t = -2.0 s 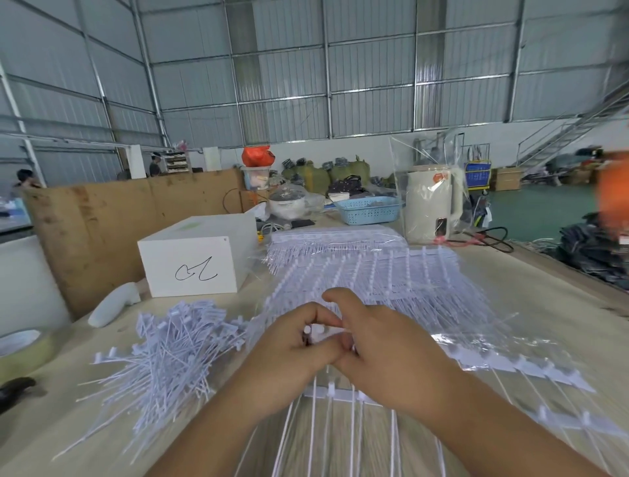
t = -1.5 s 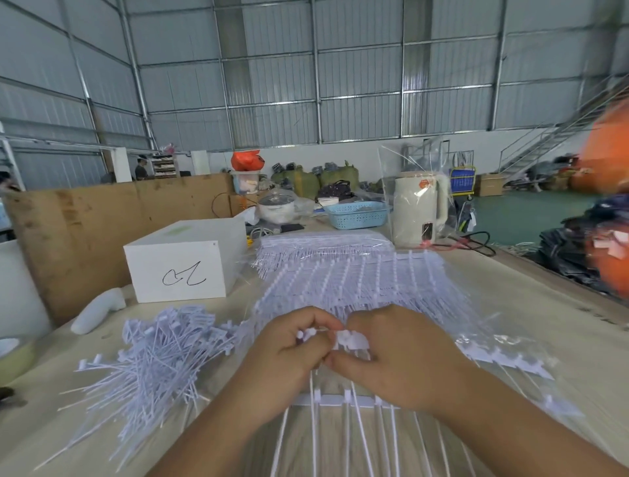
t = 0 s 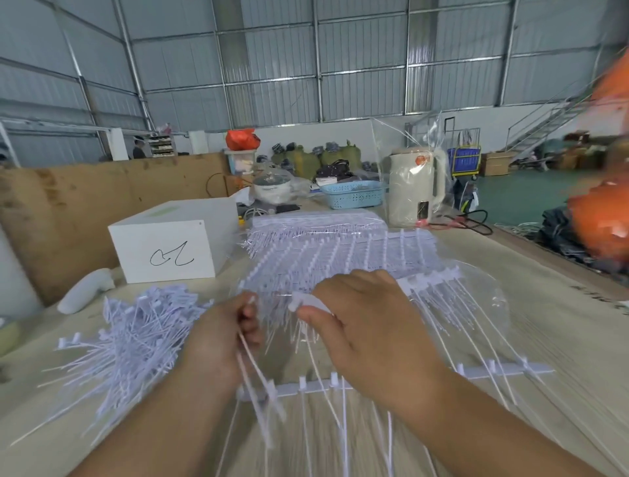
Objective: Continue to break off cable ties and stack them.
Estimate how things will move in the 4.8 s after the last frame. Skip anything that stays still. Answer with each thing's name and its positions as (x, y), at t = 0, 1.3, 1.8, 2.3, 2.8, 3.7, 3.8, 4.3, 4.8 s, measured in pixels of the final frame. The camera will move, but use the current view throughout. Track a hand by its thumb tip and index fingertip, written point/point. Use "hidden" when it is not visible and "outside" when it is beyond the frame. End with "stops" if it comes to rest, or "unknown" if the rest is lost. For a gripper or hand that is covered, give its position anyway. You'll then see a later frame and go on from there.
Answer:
white cable tie strip: (413, 283) (336, 313) (337, 310) (324, 306) (327, 308) (331, 315) (332, 311) stops
bunch of white cable ties: (251, 364) (282, 349) (276, 351) (274, 353) (277, 360) (280, 358) (273, 355) (280, 353) (273, 356)
left hand: (258, 294)/(256, 299) (329, 314)/(317, 317) (324, 318)/(318, 310) (310, 300)/(309, 301) (307, 295)/(314, 295) (319, 317)/(317, 311) (314, 308)/(311, 310) (314, 305)/(320, 314) (314, 307)/(314, 319)
right hand: (307, 302)/(325, 321) (305, 323)/(301, 293) (312, 313)/(337, 330) (309, 310)/(337, 317) (301, 307)/(314, 316) (304, 326)/(331, 328) (314, 317)/(340, 335) (315, 309)/(335, 324) (313, 311)/(329, 327)

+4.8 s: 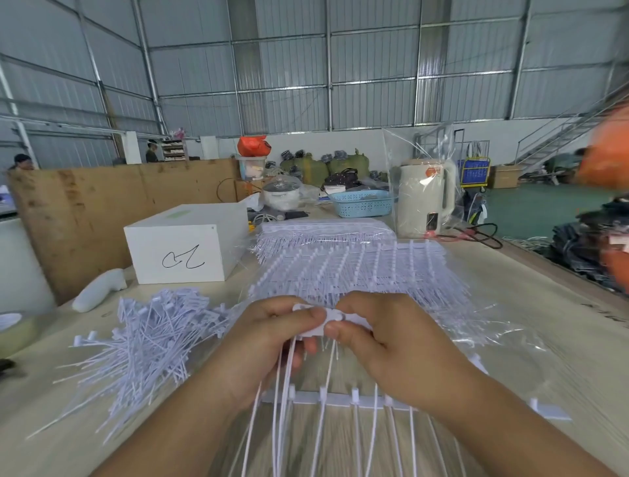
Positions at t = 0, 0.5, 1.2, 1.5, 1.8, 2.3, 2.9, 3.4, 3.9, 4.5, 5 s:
white cable tie strip: (346, 319) (344, 308) (335, 318) (343, 322) (340, 330) (339, 321) (330, 324) (329, 327) (353, 331) (344, 338) (329, 330)
bunch of white cable ties: (285, 362) (298, 359) (295, 360) (310, 367) (306, 368) (286, 360) (284, 370) (285, 364) (305, 374) (285, 370) (273, 370)
left hand: (327, 315)/(326, 326) (328, 308)/(324, 319) (318, 328)/(332, 310) (343, 351)/(354, 320) (330, 354)/(348, 325) (318, 316)/(321, 314) (316, 309)/(317, 309) (308, 286)/(307, 297) (350, 324)/(343, 308) (322, 322)/(317, 309) (298, 323)/(295, 309)
right hand: (325, 319)/(341, 336) (326, 305)/(339, 318) (315, 326)/(304, 288) (323, 318)/(317, 269) (332, 330)/(324, 264) (326, 329)/(358, 352) (326, 343)/(353, 350) (306, 332)/(312, 320) (322, 326)/(339, 320) (324, 341)/(357, 355) (320, 345)/(335, 351)

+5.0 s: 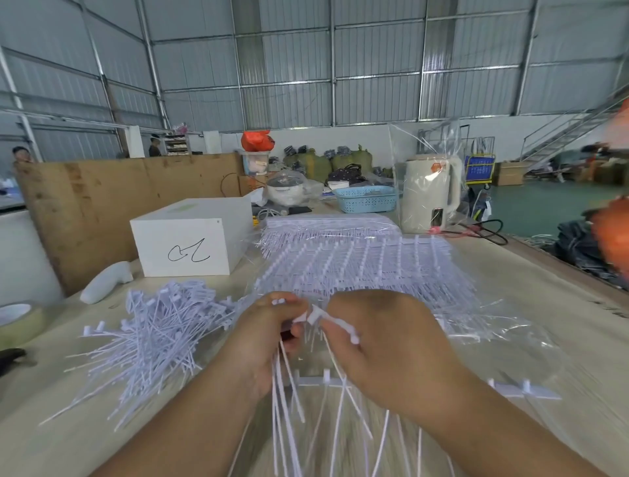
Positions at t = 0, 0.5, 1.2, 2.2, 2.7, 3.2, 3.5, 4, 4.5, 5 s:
white cable tie strip: (336, 323) (338, 309) (357, 316) (324, 318) (342, 309) (361, 319) (348, 317) (353, 317) (320, 321) (347, 308)
bunch of white cable ties: (280, 362) (293, 353) (291, 361) (285, 368) (290, 358) (302, 357) (294, 356) (286, 358) (281, 362) (289, 355)
left hand: (305, 316)/(302, 302) (334, 324)/(328, 292) (334, 327)/(341, 304) (316, 304)/(307, 302) (330, 308)/(326, 290) (358, 328)/(341, 297) (335, 302)/(324, 288) (324, 306)/(314, 294) (317, 312)/(308, 303) (327, 299)/(313, 284)
right hand: (328, 337)/(343, 342) (323, 314)/(318, 311) (332, 306)/(344, 318) (319, 324)/(335, 338) (320, 310)/(322, 248) (333, 315)/(326, 259) (325, 316)/(330, 284) (333, 318)/(348, 332) (351, 339)/(353, 340) (329, 312)/(327, 305)

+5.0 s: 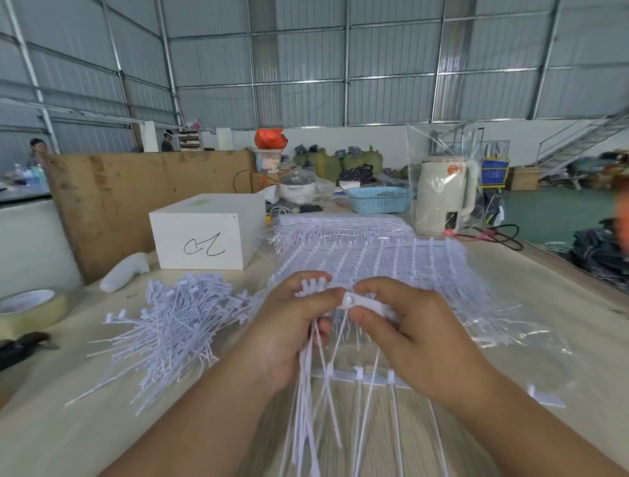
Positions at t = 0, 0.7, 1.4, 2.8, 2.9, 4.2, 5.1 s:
white cable tie strip: (369, 305) (374, 314) (363, 313) (371, 282) (356, 268) hidden hidden
bunch of white cable ties: (309, 349) (317, 350) (319, 338) (339, 335) (331, 328) (349, 281) (237, 292)
white cable tie strip: (395, 381) (395, 381) (395, 381) (395, 381) (395, 381) (395, 381) (422, 366)
left hand: (347, 296)/(334, 280) (368, 313)/(352, 284) (351, 303)/(337, 286) (355, 282)/(350, 278) (339, 270)/(333, 263) (379, 313)/(375, 303) (234, 302)/(228, 295)
right hand: (351, 308)/(348, 301) (351, 314)/(340, 301) (348, 315)/(372, 336) (351, 298)/(357, 294) (331, 320)/(337, 280) (330, 326)/(309, 338) (334, 369)/(322, 360)

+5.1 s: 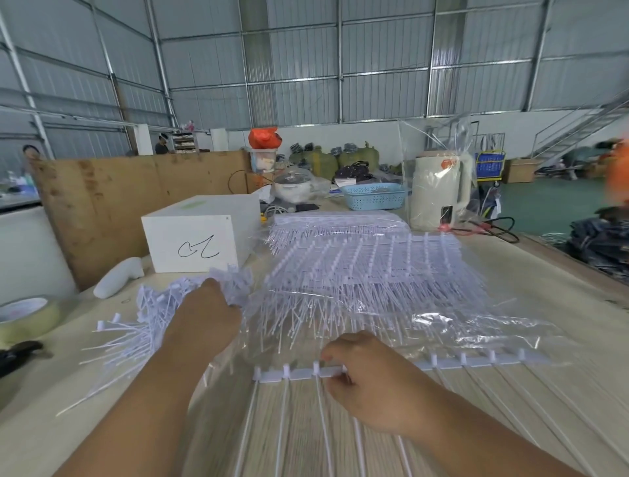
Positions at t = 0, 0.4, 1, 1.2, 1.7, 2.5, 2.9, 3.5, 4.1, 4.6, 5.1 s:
bunch of white cable ties: (228, 295) (243, 311) (230, 306) stops
white cable tie strip: (413, 365) (418, 367) (442, 333) (450, 338) (422, 324) (416, 324) (420, 340) (416, 343) (448, 361) (415, 310) (434, 341)
small bunch of white cable ties: hidden hidden hidden hidden hidden (246, 370) (275, 371) (268, 411) (264, 393) (259, 392) (273, 385)
left hand: (227, 305)/(221, 298) (255, 295)/(267, 289) (303, 318)/(301, 334) (315, 301)/(316, 315) (298, 303)/(307, 324) (252, 303)/(249, 303) (286, 294)/(290, 322) (327, 317)/(326, 335) (307, 323)/(312, 332) (299, 325)/(296, 325) (311, 322)/(319, 320)
right hand: (328, 369)/(316, 360) (328, 371)/(316, 365) (360, 324)/(350, 324) (353, 317)/(338, 309) (319, 325)/(324, 322) (315, 317)/(327, 327) (309, 331)/(310, 300) (304, 337)/(303, 304) (313, 331)/(347, 352) (313, 338)/(332, 352) (309, 320)/(314, 309)

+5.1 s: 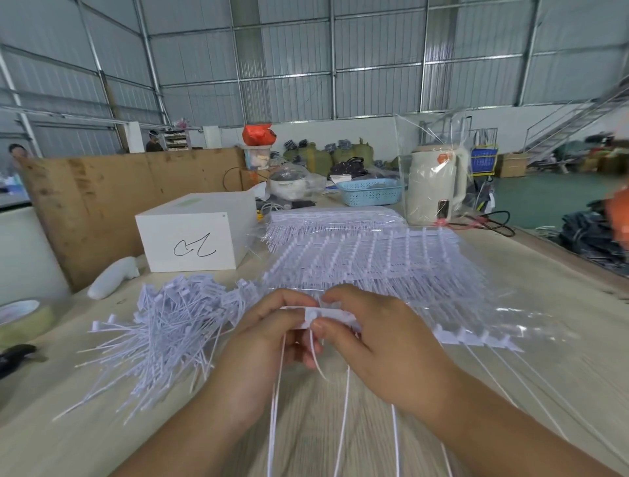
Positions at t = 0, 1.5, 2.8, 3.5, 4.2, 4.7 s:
white cable tie strip: (439, 335) (434, 324) (446, 348) (336, 320) (321, 328) (327, 321)
small bunch of white cable ties: (277, 384) (259, 388) (302, 371) (256, 373) (253, 385) (275, 381)
left hand: (313, 319)/(322, 317) (303, 322)/(300, 317) (333, 327)/(340, 311) (302, 309)/(295, 305) (287, 313)/(282, 321) (308, 305)/(312, 304)
right hand: (312, 317)/(316, 306) (312, 336)/(336, 342) (322, 316)/(322, 306) (320, 323)/(353, 339) (331, 342)/(347, 349) (314, 327)/(322, 327)

